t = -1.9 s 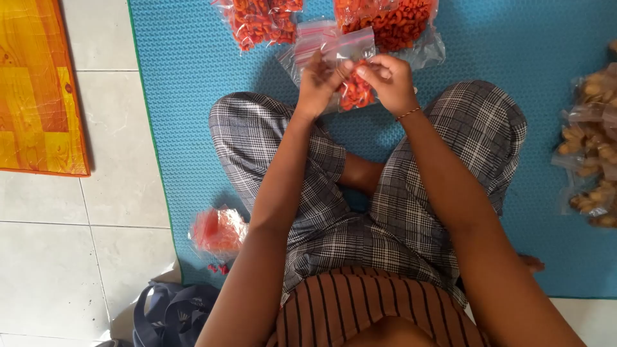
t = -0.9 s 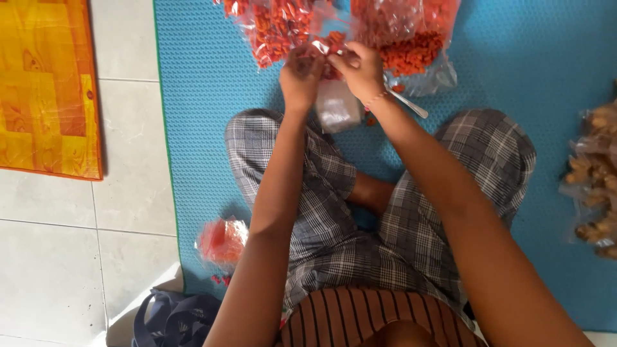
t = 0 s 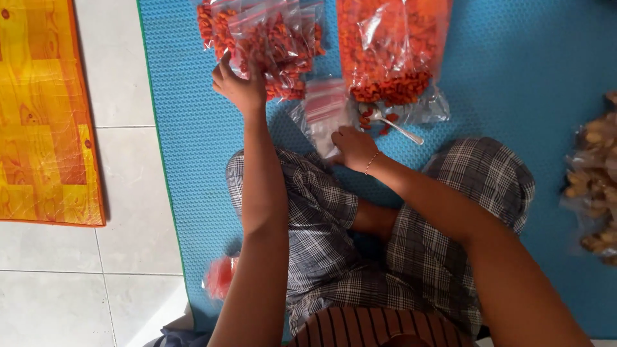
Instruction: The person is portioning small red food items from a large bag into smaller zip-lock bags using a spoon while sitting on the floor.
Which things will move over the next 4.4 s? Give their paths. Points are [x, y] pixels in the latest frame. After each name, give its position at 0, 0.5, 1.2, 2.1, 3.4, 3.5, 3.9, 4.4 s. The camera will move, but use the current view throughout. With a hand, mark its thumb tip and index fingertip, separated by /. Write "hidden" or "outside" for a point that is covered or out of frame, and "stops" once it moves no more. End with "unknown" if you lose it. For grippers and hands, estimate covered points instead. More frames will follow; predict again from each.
small zip bag filled with red snacks: [262, 44] [274, 57] [274, 57] [274, 57] hidden hidden hidden hidden
small clear zip bag: hidden [328, 117] [362, 147] [363, 144] [368, 145] [374, 146] [367, 148] [363, 153]
left hand: [254, 56]/[231, 52] [323, 102]/[305, 100] [354, 139]/[360, 136] [364, 142]/[368, 145] [369, 154]/[360, 119] [383, 169]/[369, 118] [376, 167]/[370, 137] [369, 160]/[363, 130]
right hand: [333, 160]/[338, 143] [348, 138]/[350, 140] [382, 142]/[383, 128] [366, 151]/[367, 134] [382, 141]/[389, 140] [379, 145]/[386, 144] [362, 153]/[372, 143] [364, 155]/[365, 141]

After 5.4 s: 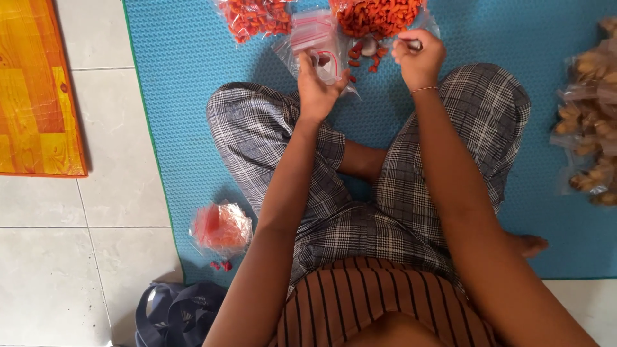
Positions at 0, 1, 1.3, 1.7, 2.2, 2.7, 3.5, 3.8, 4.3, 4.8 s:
small clear zip bag: [330, 71] [329, 72] [331, 73] [333, 74] [332, 74] [339, 78] [347, 72] [352, 66] stops
metal spoon: [388, 45] [386, 56] [380, 49] [379, 48] [383, 45] [366, 63] [412, 36] [431, 28] [424, 26] [424, 32]
left hand: [347, 74]/[319, 52] [348, 76]/[320, 57] [349, 77]/[322, 57] [348, 83]/[325, 57] [344, 84]/[325, 59] [350, 85]/[331, 63] [362, 84]/[343, 56] [365, 80]/[346, 49] [366, 82]/[344, 41] [364, 80]/[343, 52]
right hand: [398, 45]/[400, 38] [418, 40]/[413, 38] [406, 43]/[403, 41] [404, 46]/[401, 42] [413, 40]/[410, 39] [380, 61]/[376, 56] [436, 38]/[434, 36] [443, 39]/[441, 35] [439, 39]/[438, 34] [452, 38]/[445, 36]

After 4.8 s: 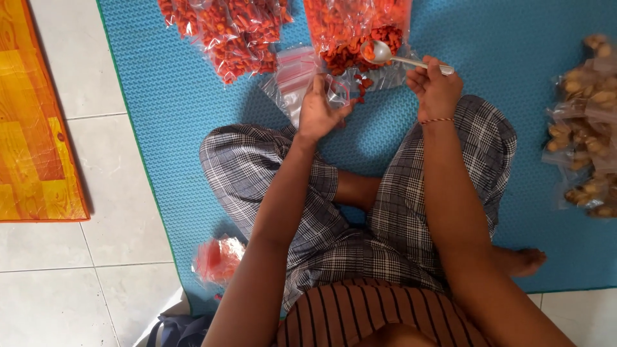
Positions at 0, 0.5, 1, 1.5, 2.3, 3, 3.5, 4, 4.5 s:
metal spoon: [405, 61] [371, 84] [349, 101] [391, 67] [413, 67] [401, 65] [396, 66] [363, 86] [396, 82]
right hand: [434, 60]/[427, 58] [393, 75]/[390, 74] [346, 108]/[339, 109] [420, 64]/[412, 62] [430, 72]/[427, 68] [423, 69]/[420, 64] [424, 70]/[420, 65] [385, 82]/[381, 77] [421, 77]/[415, 77]

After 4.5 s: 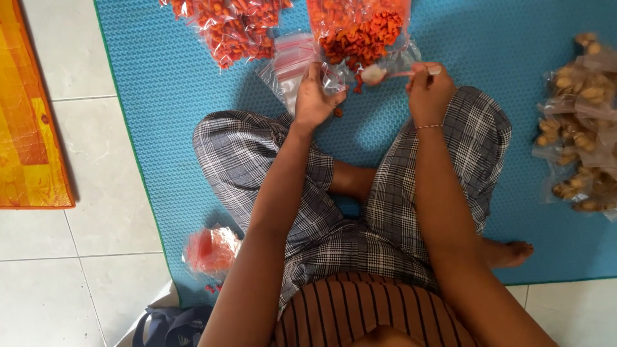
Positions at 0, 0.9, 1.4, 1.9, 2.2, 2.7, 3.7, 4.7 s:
metal spoon: [395, 73] [401, 73] [375, 76] [371, 71] [374, 67] [355, 88] [374, 67] [364, 79]
left hand: [345, 95]/[324, 63] [346, 96]/[327, 61] [344, 96]/[326, 64] [343, 97]/[328, 66] [343, 98]/[328, 73] [341, 101]/[329, 77] [342, 98]/[327, 68] [350, 102]/[330, 75]
right hand: [420, 69]/[414, 68] [423, 68]/[419, 68] [396, 73]/[392, 68] [391, 70]/[388, 64] [397, 62]/[396, 60] [364, 91]/[358, 88] [398, 68]/[394, 63] [387, 71]/[382, 71]

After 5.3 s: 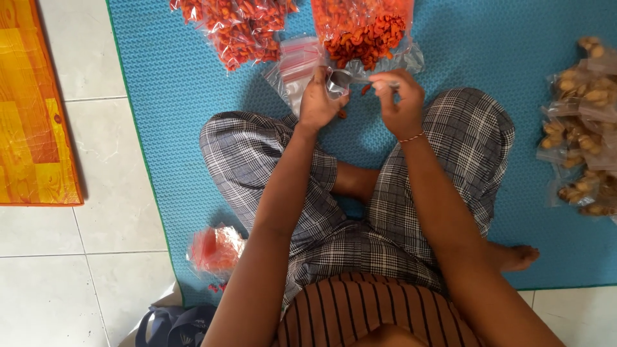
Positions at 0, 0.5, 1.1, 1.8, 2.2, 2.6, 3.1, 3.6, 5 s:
metal spoon: [362, 81] [399, 68] [380, 71] [367, 79] [394, 58] [393, 51] [387, 54] [386, 54] [380, 55]
left hand: [349, 94]/[330, 74] [347, 99]/[326, 61] [346, 98]/[326, 62] [345, 100]/[331, 76] [344, 98]/[330, 73] [345, 100]/[326, 60] [345, 100]/[332, 76] stops
right hand: [379, 76]/[371, 76] [416, 68]/[413, 64] [399, 70]/[397, 65] [384, 77]/[380, 73] [415, 60]/[410, 56] [411, 57]/[408, 49] [409, 57]/[406, 53] [411, 58]/[408, 53] [400, 58]/[397, 53]

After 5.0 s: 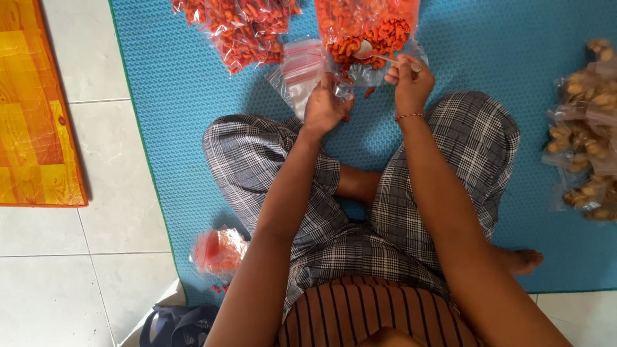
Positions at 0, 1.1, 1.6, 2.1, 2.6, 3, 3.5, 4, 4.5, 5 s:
metal spoon: [384, 58] [370, 79] [378, 84] [383, 70] [377, 69] [376, 79] [360, 88] [413, 59] [404, 61] [396, 65]
right hand: [404, 60]/[401, 55] [390, 75]/[387, 72] [403, 72]/[400, 72] [411, 68]/[403, 64] [405, 67]/[401, 62] [401, 72]/[399, 68] [368, 90]/[366, 86] [432, 58]/[428, 56] [427, 63]/[423, 59] [425, 64]/[420, 62]

